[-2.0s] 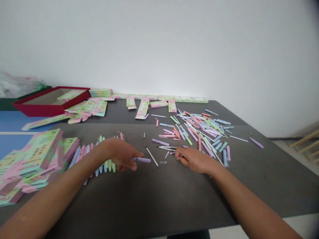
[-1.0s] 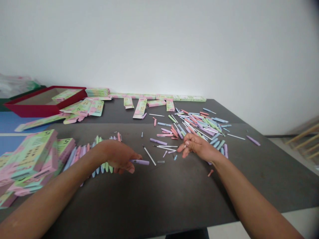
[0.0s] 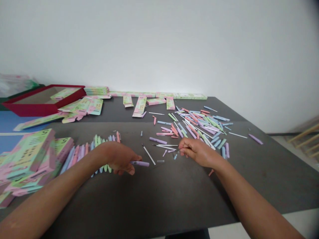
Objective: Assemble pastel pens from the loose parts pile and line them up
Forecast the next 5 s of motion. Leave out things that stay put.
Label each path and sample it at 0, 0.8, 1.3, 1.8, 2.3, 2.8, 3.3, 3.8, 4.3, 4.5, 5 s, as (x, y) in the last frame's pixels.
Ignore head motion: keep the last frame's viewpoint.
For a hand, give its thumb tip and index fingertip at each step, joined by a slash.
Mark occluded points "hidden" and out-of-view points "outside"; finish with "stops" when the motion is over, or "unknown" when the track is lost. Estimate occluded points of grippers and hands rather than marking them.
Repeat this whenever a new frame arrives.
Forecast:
purple pen barrel with printed label: (141, 163) (142, 165) (142, 167) (142, 168) (143, 169) (142, 168) (143, 169) (143, 171) (142, 169) (140, 163) (140, 159)
small blue pen plunger: (175, 156) (175, 156) (175, 158) (170, 158) (166, 158) (162, 158) stops
left hand: (130, 171)/(141, 163) (130, 175)/(140, 163) (130, 176)/(140, 166) (130, 177)/(140, 165) (132, 179)/(141, 165) (129, 178)/(141, 164) (132, 181)/(142, 165) (132, 183)/(142, 167) (130, 180)/(141, 165) (127, 174)/(138, 159) (129, 169)/(140, 153)
right hand: (183, 151)/(181, 152) (180, 155)/(178, 155) (176, 159)/(173, 160) (179, 148)/(179, 152) (171, 157)/(165, 157) (179, 141)/(174, 142) (168, 155)/(165, 152) (169, 155)/(168, 153) (168, 155)/(165, 153) (172, 150)/(169, 148) (200, 115)/(200, 116)

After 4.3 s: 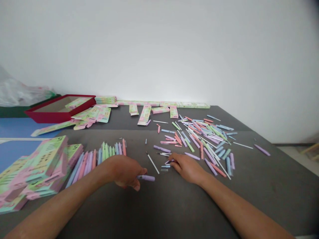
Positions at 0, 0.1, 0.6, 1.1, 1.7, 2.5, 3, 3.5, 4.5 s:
purple pen barrel with printed label: (147, 178) (144, 171) (144, 167) (145, 170) (145, 173) (145, 174) (145, 175) (144, 173) (146, 177)
left hand: (135, 189)/(145, 173) (132, 182)/(143, 167) (134, 177)/(144, 161) (134, 181)/(145, 165) (134, 184)/(146, 168) (133, 183)/(145, 169) (133, 184)/(144, 170) (132, 182)/(144, 168) (132, 187)/(146, 171)
right hand: (172, 164)/(169, 161) (175, 159)/(173, 157) (203, 124)/(204, 125) (199, 134)/(198, 128) (210, 135)/(207, 133) (210, 138)/(207, 136) (204, 128)/(205, 128) unknown

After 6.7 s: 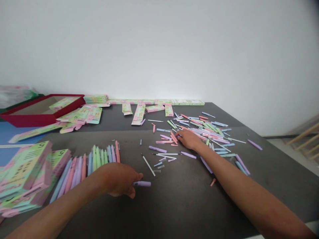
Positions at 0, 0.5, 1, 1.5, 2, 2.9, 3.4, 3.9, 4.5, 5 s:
left hand: (130, 197)/(142, 178) (130, 198)/(142, 178) (129, 196)/(141, 178) (130, 198)/(141, 180) (129, 199)/(142, 180) (127, 196)/(141, 179) (127, 196)/(142, 179) (126, 197)/(141, 179) (131, 203)/(142, 182) (131, 203)/(142, 183)
right hand: (178, 138)/(175, 137) (177, 134)/(177, 136) (167, 168)/(166, 168) (173, 163)/(167, 162) (164, 171)/(164, 170) (218, 135)/(218, 137) (226, 154)/(232, 159) (227, 152)/(231, 158) (166, 164)/(168, 161) (173, 151)/(171, 153)

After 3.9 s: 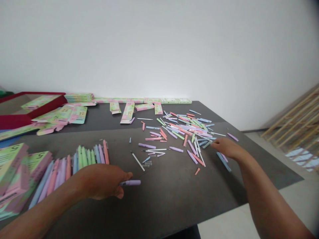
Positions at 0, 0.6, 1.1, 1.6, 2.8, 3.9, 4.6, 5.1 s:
purple pen barrel with printed label: (131, 183) (132, 184) (132, 185) (132, 185) (129, 172) (131, 180) (132, 182) (132, 183)
left hand: (114, 194)/(130, 176) (119, 199)/(131, 179) (119, 199)/(131, 180) (119, 198)/(131, 179) (117, 184)/(128, 167) (118, 192)/(131, 174) stops
right hand: (208, 144)/(212, 150) (155, 159)/(156, 157) (161, 147)/(159, 149) (157, 157)/(154, 158) (176, 148)/(177, 146) (175, 139)/(170, 137) (164, 140)/(162, 139) (163, 139)/(162, 139)

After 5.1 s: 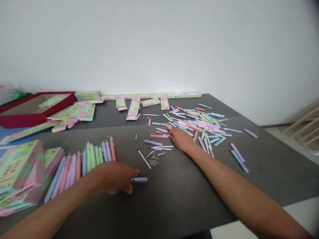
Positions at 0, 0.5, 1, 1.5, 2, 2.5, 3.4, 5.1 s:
small pink pen plunger: hidden (177, 126) (179, 130) (176, 133) hidden hidden hidden hidden
left hand: (125, 190)/(138, 173) (127, 192)/(139, 173) (126, 191)/(139, 173) (125, 191)/(139, 173) (125, 190)/(139, 173) (124, 184)/(137, 168) (123, 179)/(137, 158) unknown
right hand: (171, 136)/(170, 136) (179, 129)/(175, 125) (180, 127)/(182, 127) (177, 129)/(179, 133) (174, 134)/(174, 133) (178, 134)/(176, 134) (177, 139)/(179, 138) (130, 163)/(129, 162)

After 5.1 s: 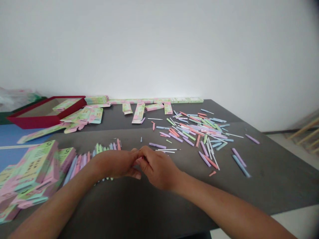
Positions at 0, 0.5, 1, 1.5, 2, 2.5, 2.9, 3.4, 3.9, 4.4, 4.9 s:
pink pen barrel: hidden (134, 167) (134, 170) (137, 175) (140, 181) (140, 184) (141, 185) (142, 188) (144, 191) (145, 193) (145, 195)
small pink pen plunger: hidden hidden hidden (166, 144) (166, 155) (166, 165) (165, 166) (164, 165) stops
right hand: (138, 163)/(137, 162) (153, 153)/(149, 149) (151, 150)/(152, 146) (166, 145)/(163, 141) (173, 161)/(172, 161) (171, 166)/(170, 167) (170, 166)/(169, 168) (168, 167)/(164, 165) (166, 166)/(161, 163) (166, 166)/(161, 164) (165, 166)/(165, 167)

